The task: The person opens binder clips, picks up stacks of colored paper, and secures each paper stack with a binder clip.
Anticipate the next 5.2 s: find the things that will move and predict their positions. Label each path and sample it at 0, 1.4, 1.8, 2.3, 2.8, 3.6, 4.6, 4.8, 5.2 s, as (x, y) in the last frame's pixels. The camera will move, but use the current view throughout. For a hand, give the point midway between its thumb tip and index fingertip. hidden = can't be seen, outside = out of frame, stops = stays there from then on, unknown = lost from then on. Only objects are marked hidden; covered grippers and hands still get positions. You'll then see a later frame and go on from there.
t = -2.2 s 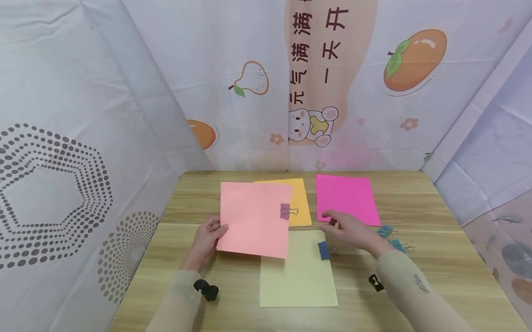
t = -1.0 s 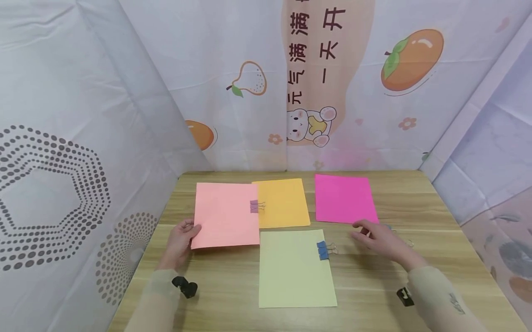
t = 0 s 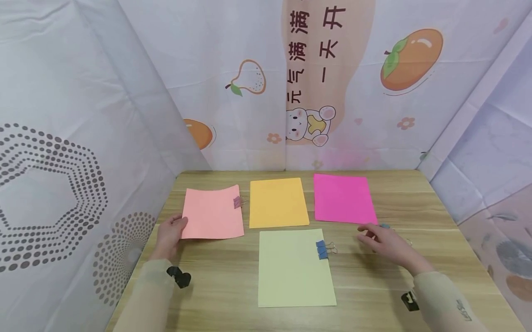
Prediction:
left hand: (179, 217) (219, 212) (235, 215) (253, 224) (259, 230) (255, 232) stops
right hand: (358, 237) (365, 237) (367, 236) (370, 235) (373, 235) (382, 235) (398, 236) (401, 238) (407, 237)

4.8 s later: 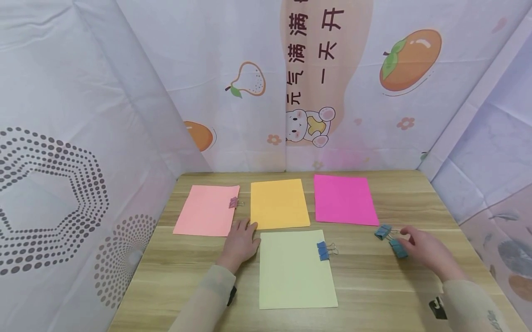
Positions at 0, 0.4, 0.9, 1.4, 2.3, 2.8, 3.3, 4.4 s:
teal binder clip: (398, 248) (400, 249) (399, 248) (396, 251) (392, 254) (390, 256) (385, 254) (379, 255)
right hand: (402, 239) (408, 238) (415, 247) (413, 252) (404, 255) (399, 255) (394, 253) (390, 254)

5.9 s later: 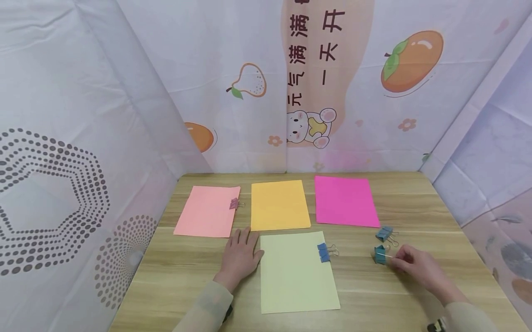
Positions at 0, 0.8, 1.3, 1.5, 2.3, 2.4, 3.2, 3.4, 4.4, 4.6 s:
teal binder clip: (380, 255) (374, 252) (371, 250) stops
right hand: (394, 264) (386, 268) (380, 269) (377, 269) (370, 271) (370, 271) (371, 266) (372, 261) stops

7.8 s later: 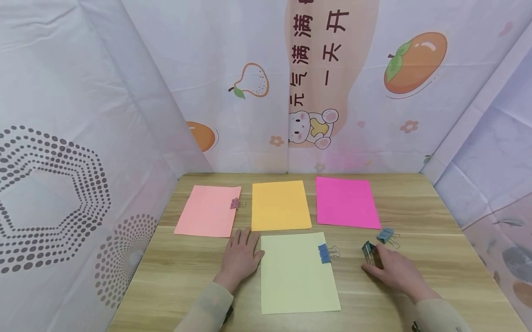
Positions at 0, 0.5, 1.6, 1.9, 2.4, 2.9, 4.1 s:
teal binder clip: (368, 249) (369, 249) (364, 243) (363, 243) (363, 243) (362, 242) (361, 239)
left hand: (257, 244) (258, 244) (256, 224) (256, 220) stops
right hand: (369, 264) (371, 263) (370, 256) (370, 255) (371, 255) (369, 252) (368, 251)

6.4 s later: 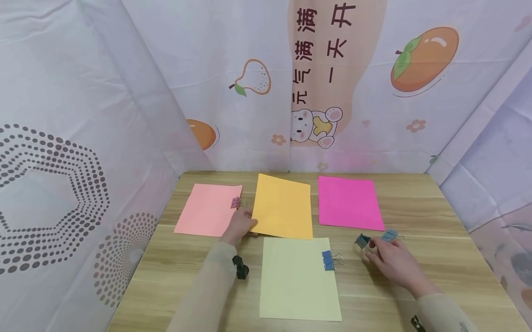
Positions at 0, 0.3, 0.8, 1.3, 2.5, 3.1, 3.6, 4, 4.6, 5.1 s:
orange paper stack: (283, 207) (281, 202) (281, 200) (288, 204) (299, 215) (302, 217) (305, 221) (306, 222) (308, 224) (310, 225)
teal binder clip: (362, 242) (361, 240) (357, 236) (354, 232) (347, 218) (347, 215) (348, 215) (346, 216) (344, 221) (343, 222)
left hand: (254, 221) (252, 217) (252, 218) (257, 222) (267, 228) (270, 229) (273, 230) (273, 230) stops
right hand: (369, 254) (368, 252) (364, 248) (362, 244) (353, 230) (355, 229) (357, 229) (355, 230) (353, 233) (349, 234)

